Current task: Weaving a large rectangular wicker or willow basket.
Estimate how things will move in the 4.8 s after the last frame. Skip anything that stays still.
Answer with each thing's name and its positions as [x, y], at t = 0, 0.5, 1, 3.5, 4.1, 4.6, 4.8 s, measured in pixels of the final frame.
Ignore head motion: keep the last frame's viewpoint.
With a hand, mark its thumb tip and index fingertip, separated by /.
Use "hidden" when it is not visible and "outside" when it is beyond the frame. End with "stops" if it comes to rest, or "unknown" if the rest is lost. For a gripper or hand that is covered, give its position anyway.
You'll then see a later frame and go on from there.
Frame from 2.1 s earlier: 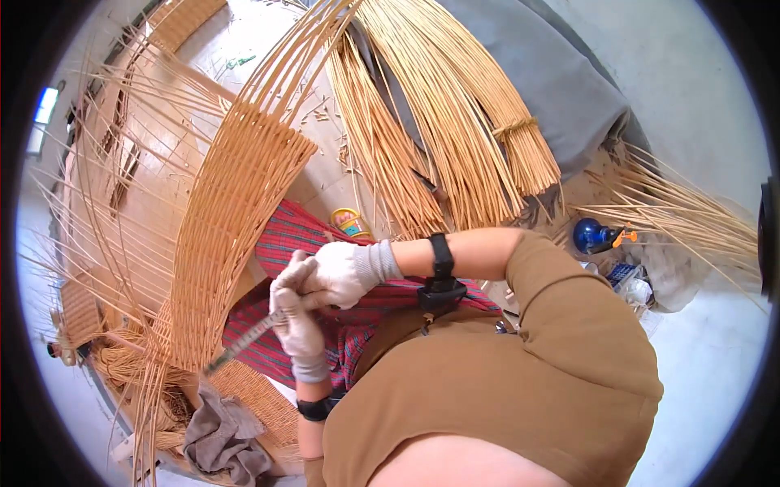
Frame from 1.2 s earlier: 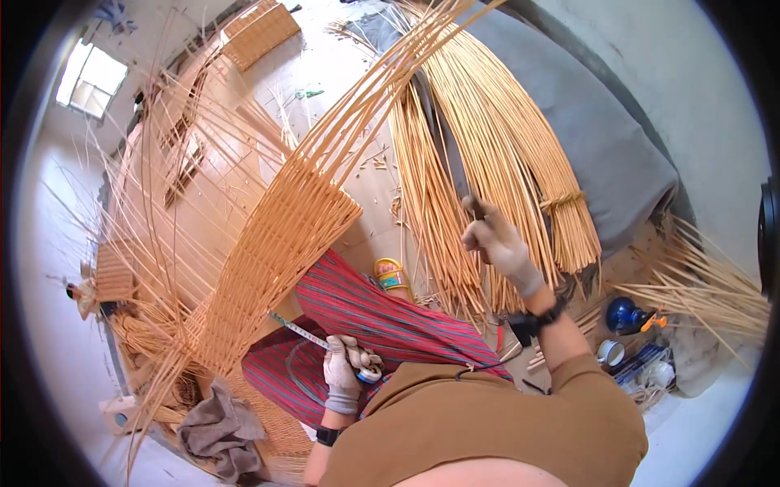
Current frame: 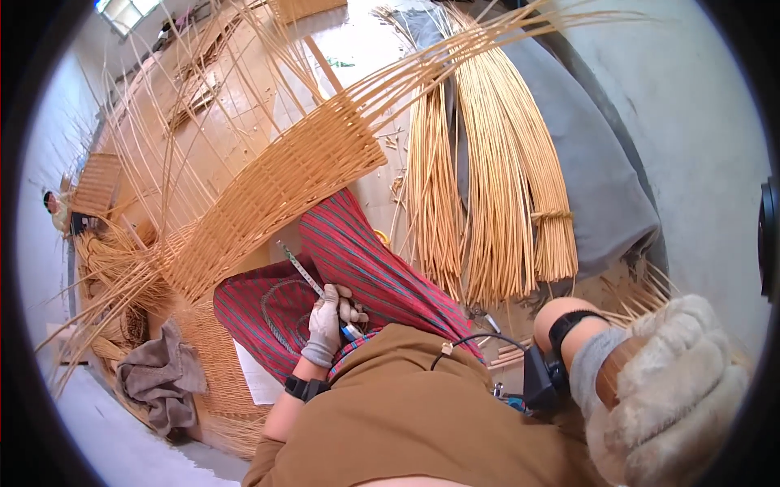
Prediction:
blue tape measure: [347, 328] [348, 331] [349, 327] [362, 316] [314, 324] [295, 344] [257, 345]
wooden-handled knife: [622, 369] [648, 381] [615, 360] hidden [409, 196] [409, 207] [436, 220]
left hand: [326, 284]/[346, 294] [330, 284]/[347, 296] [330, 282]/[350, 294] [344, 282]/[363, 291] [283, 292]/[309, 291] [252, 312]/[274, 306] [213, 331]/[227, 318]

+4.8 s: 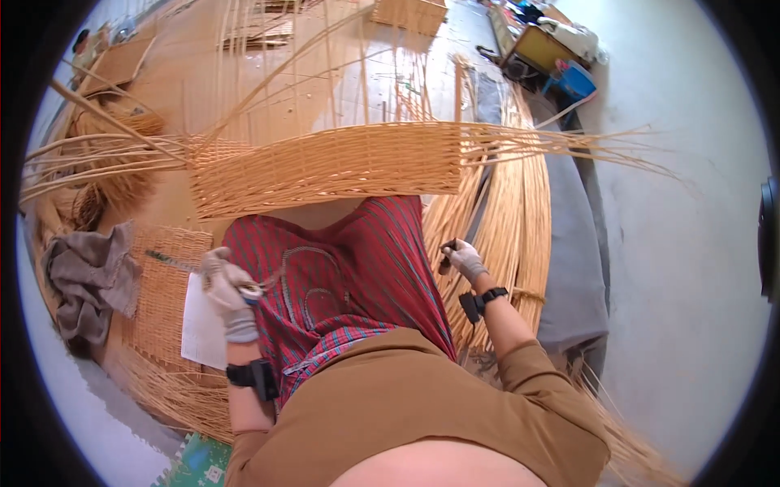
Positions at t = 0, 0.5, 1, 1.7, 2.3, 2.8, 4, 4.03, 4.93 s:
unfinished rectangular wicker basket: [329, 166] [329, 166] [324, 157] [326, 163] [313, 182] [313, 186] stops
blue tape measure: [247, 293] [204, 267] [228, 263] hidden hidden hidden [335, 105] [326, 96] [340, 89]
left hand: [207, 255]/[227, 250] [185, 235]/[185, 226] [211, 235]/[198, 219] [219, 209]/[203, 203] [215, 230]/[200, 222] [220, 240]/[208, 230] [139, 158]/[134, 144] [147, 149]/[142, 135] [172, 137]/[179, 127]
right hand: [442, 246]/[442, 247] [455, 197]/[456, 191] [446, 139]/[448, 118] [434, 158]/[446, 123] [425, 172]/[437, 138] [415, 179]/[429, 149] [330, 103]/[336, 103] [320, 98]/[327, 98] [337, 85]/[349, 90]

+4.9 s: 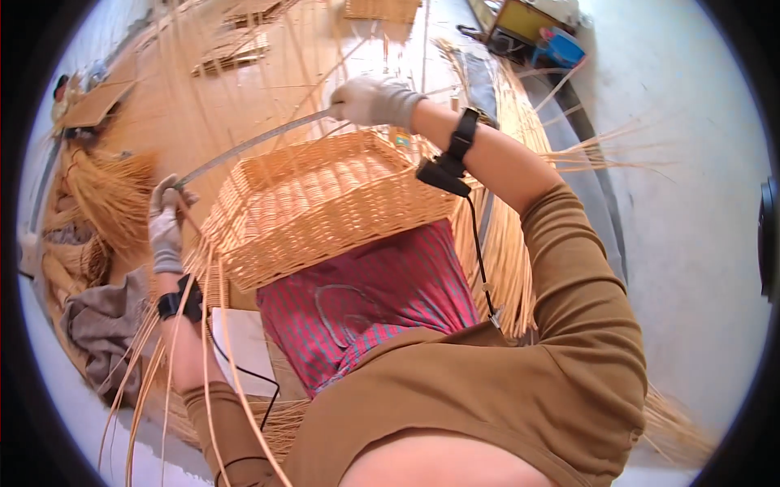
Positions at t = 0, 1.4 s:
blue tape measure: [339, 111] [455, 100]
right hand: [336, 110]/[348, 111] [454, 100]/[448, 94]

